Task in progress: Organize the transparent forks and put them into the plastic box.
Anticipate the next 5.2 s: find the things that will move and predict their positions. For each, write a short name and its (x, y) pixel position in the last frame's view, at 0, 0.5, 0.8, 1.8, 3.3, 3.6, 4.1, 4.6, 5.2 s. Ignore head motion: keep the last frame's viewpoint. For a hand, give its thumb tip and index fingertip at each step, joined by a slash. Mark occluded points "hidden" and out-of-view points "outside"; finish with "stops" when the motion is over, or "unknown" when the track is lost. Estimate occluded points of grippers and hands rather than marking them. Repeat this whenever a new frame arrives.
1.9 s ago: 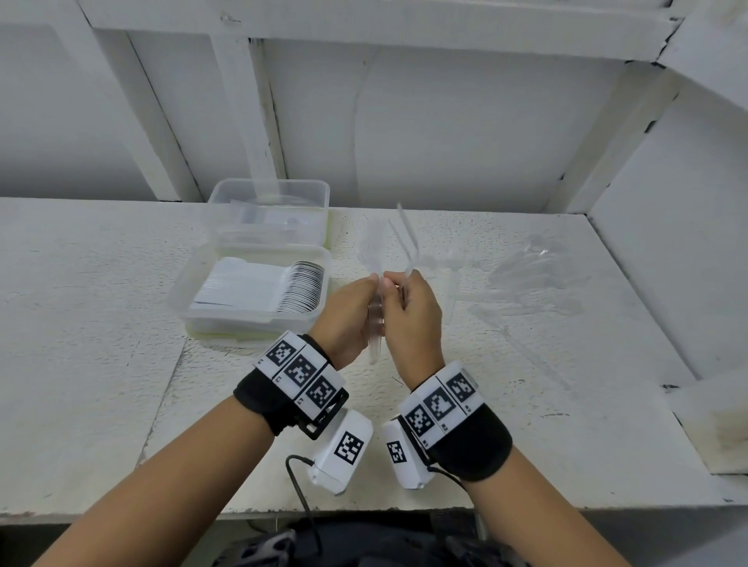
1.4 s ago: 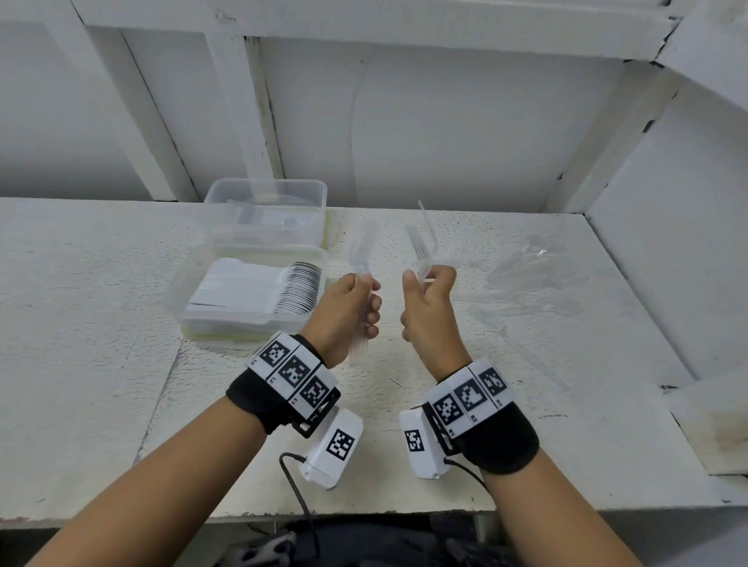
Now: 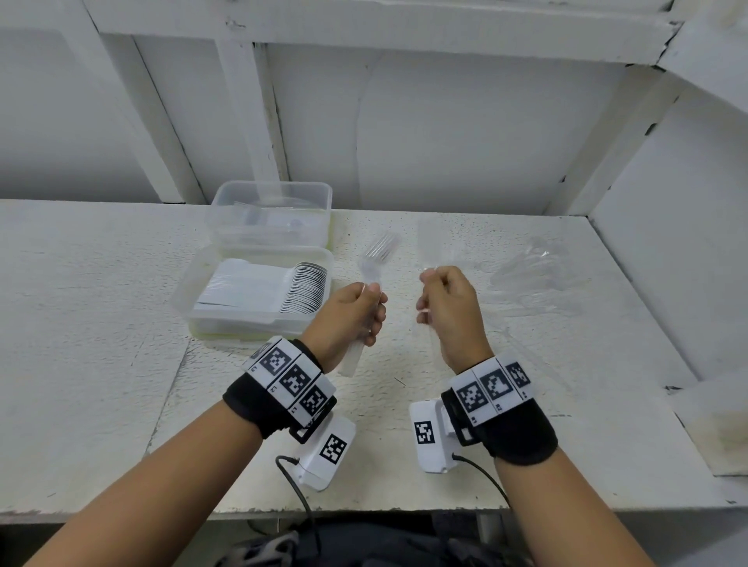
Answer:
stack of clear plastic forks: (367, 295) (372, 297) (384, 309) (353, 312) (255, 215) (257, 214) (270, 220) stops
few clear plastic forks: (432, 269) (406, 286) hidden hidden hidden hidden hidden hidden hidden
left hand: (379, 282)/(386, 301) (382, 280)/(392, 298) (392, 283)/(405, 303) (339, 324)/(323, 322) (211, 207)/(214, 200) (210, 207)/(215, 200) (216, 175)/(219, 183) (389, 225)/(395, 228) (426, 295)/(412, 292)
right hand: (426, 267)/(419, 275) (410, 263)/(410, 273) (399, 270)/(416, 261) (365, 309)/(349, 292) (286, 223)/(281, 216) (287, 215)/(282, 216) (294, 192)/(289, 191) (452, 287)/(443, 282) (496, 333)/(487, 331)

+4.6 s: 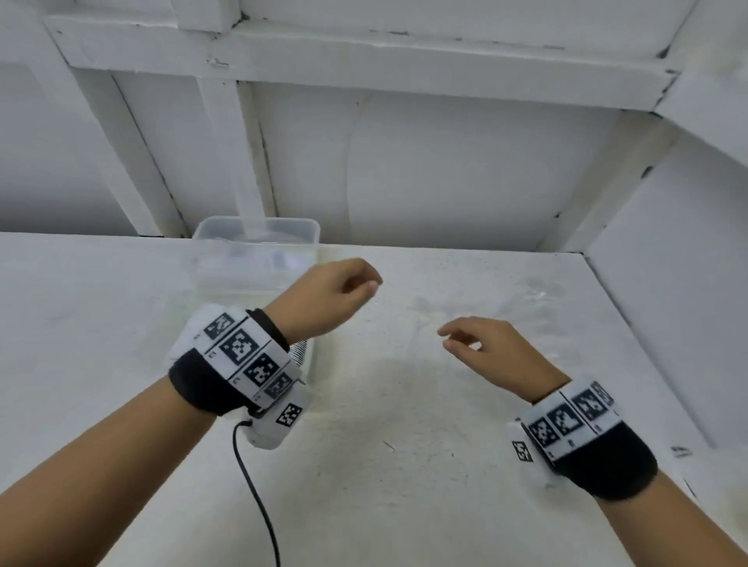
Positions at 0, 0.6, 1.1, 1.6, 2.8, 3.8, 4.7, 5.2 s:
stack of clear plastic forks: hidden (427, 316) (391, 337) (406, 299) (429, 314) (467, 320) (424, 337) (387, 323)
bunch of clear plastic forks: hidden (450, 336) (445, 342) (487, 383) (525, 364) (574, 366) (500, 385) (505, 350)
left hand: (376, 280)/(382, 281) (417, 342)/(402, 337) (391, 349)/(383, 350) (408, 305)/(403, 312) (432, 311)/(433, 322) (469, 327)/(455, 335) (414, 341)/(410, 348) (391, 331)/(390, 340)
right hand: (444, 342)/(435, 334) (492, 392)/(482, 388) (447, 316)/(455, 329) (468, 375)/(466, 389) (532, 357)/(537, 375) (583, 358)/(573, 371) (496, 415)/(514, 408) (490, 365)/(492, 372)

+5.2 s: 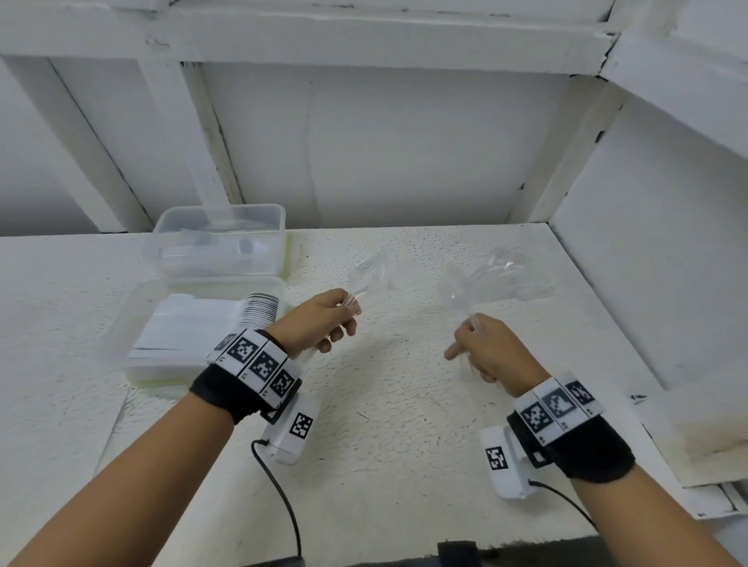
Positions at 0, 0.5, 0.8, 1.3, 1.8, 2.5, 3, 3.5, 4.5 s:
stack of clear plastic forks: (353, 298) (343, 312) (326, 307) (332, 302) (339, 330) (336, 309) (335, 314) (333, 331) (340, 338)
bunch of clear plastic forks: (470, 316) (409, 282) (381, 285) (376, 285) (383, 278) (389, 283) (365, 293) (359, 296) (352, 288)
left hand: (358, 305)/(358, 314) (345, 322)/(349, 334) (320, 304)/(330, 325) (331, 307)/(339, 320) (339, 316)/(355, 331) (340, 306)/(355, 318) (343, 310)/(356, 315) (341, 320)/(351, 324) (345, 324)/(353, 326)
right hand: (456, 332)/(458, 338) (387, 284)/(388, 294) (363, 294)/(354, 299) (352, 278)/(352, 292) (358, 285)/(366, 285) (378, 284)/(389, 281) (353, 302)/(352, 302) (349, 297)/(340, 309) (361, 301)/(352, 286)

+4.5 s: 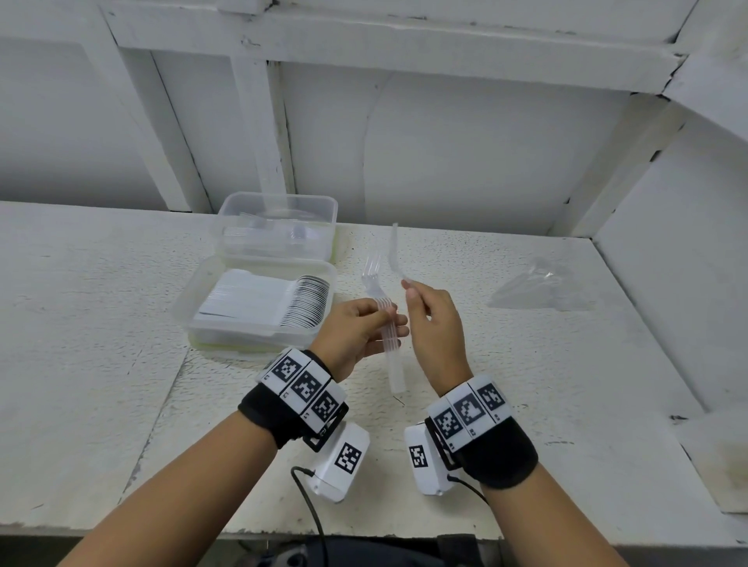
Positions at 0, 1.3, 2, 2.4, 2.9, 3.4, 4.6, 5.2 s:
stack of clear plastic forks: (388, 321) (369, 314) (351, 308) (310, 205) (274, 215) (274, 221) (270, 232) (270, 232)
left hand: (394, 309)/(401, 311) (377, 318)/(387, 322) (342, 307)/(344, 318) (247, 210)/(251, 216) (249, 220)/(252, 223) (247, 215)/(256, 222) (219, 210)/(219, 205) (382, 197)/(388, 196)
right hand: (412, 289)/(402, 275) (402, 296)/(403, 259) (367, 304)/(357, 286) (361, 201)/(355, 190) (306, 196)/(300, 194) (302, 215)/(296, 214) (293, 211)/(292, 208) (454, 229)/(445, 230)

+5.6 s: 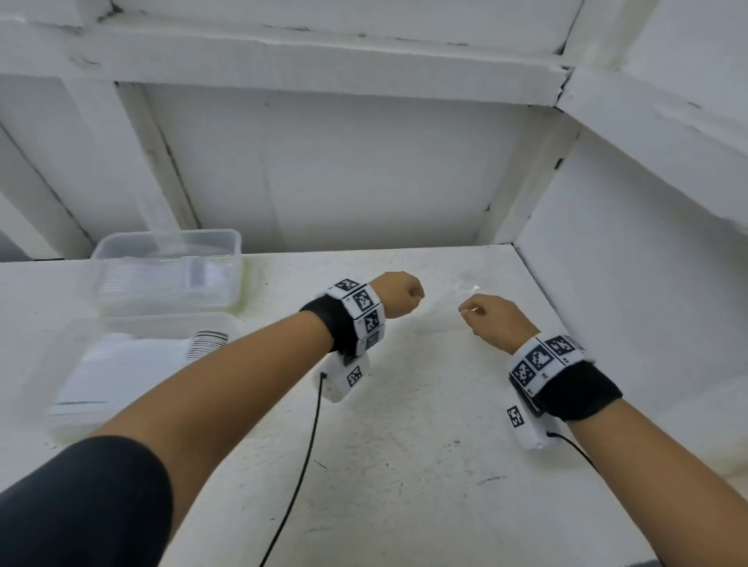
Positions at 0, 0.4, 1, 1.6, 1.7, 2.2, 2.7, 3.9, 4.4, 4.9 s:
bunch of clear plastic forks: (456, 298) (456, 298) (406, 299) (447, 299) (449, 299) (424, 279) (458, 301) (328, 289) (293, 335) (286, 345)
bunch of clear plastic forks: hidden hidden (461, 315) (478, 352) (468, 352) (469, 352) (523, 308) (393, 268) (350, 301) (335, 312)
left hand: (416, 292)/(421, 291) (443, 313)/(430, 310) (392, 327)/(397, 315) (444, 308)/(436, 308) (445, 315)/(437, 315) (417, 297)/(423, 304) (460, 324)/(442, 310) (329, 310)/(334, 318) (307, 342)/(306, 364) (290, 340)/(298, 368)
right hand: (464, 309)/(457, 313) (489, 313)/(486, 307) (456, 321)/(470, 331) (489, 338)/(489, 325) (505, 326)/(501, 311) (464, 340)/(480, 344) (516, 315)/(508, 317) (375, 264)/(375, 276) (324, 297)/(327, 310) (309, 308)/(315, 323)

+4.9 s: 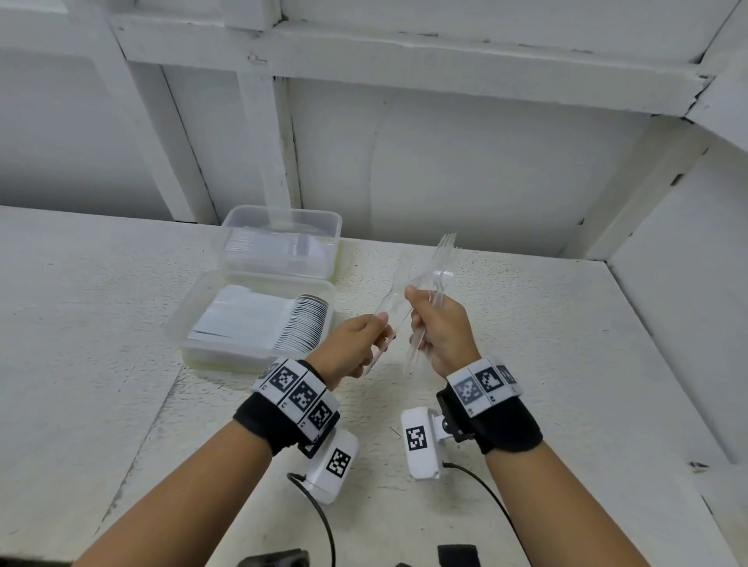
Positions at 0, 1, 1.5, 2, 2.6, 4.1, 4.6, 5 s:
bunch of clear plastic forks: (388, 313) (391, 307) (382, 318) (400, 312) (387, 298) (384, 298) (382, 292) (378, 296)
bunch of clear plastic forks: (431, 292) (444, 287) (446, 278) (445, 279) (444, 280) (404, 279) (418, 275) (399, 270)
left hand: (387, 311)/(391, 338) (388, 313)/(397, 329) (376, 303)/(385, 325) (392, 315)/(404, 332) (388, 306)/(397, 315) (383, 298)/(395, 312) (385, 294)/(393, 314) (383, 292)/(396, 307)
right hand: (406, 286)/(410, 301) (414, 276)/(421, 292) (421, 277)/(420, 285) (424, 273)/(447, 263) (436, 282)/(439, 272) (399, 283)/(402, 298) (417, 280)/(414, 274) (404, 276)/(404, 269)

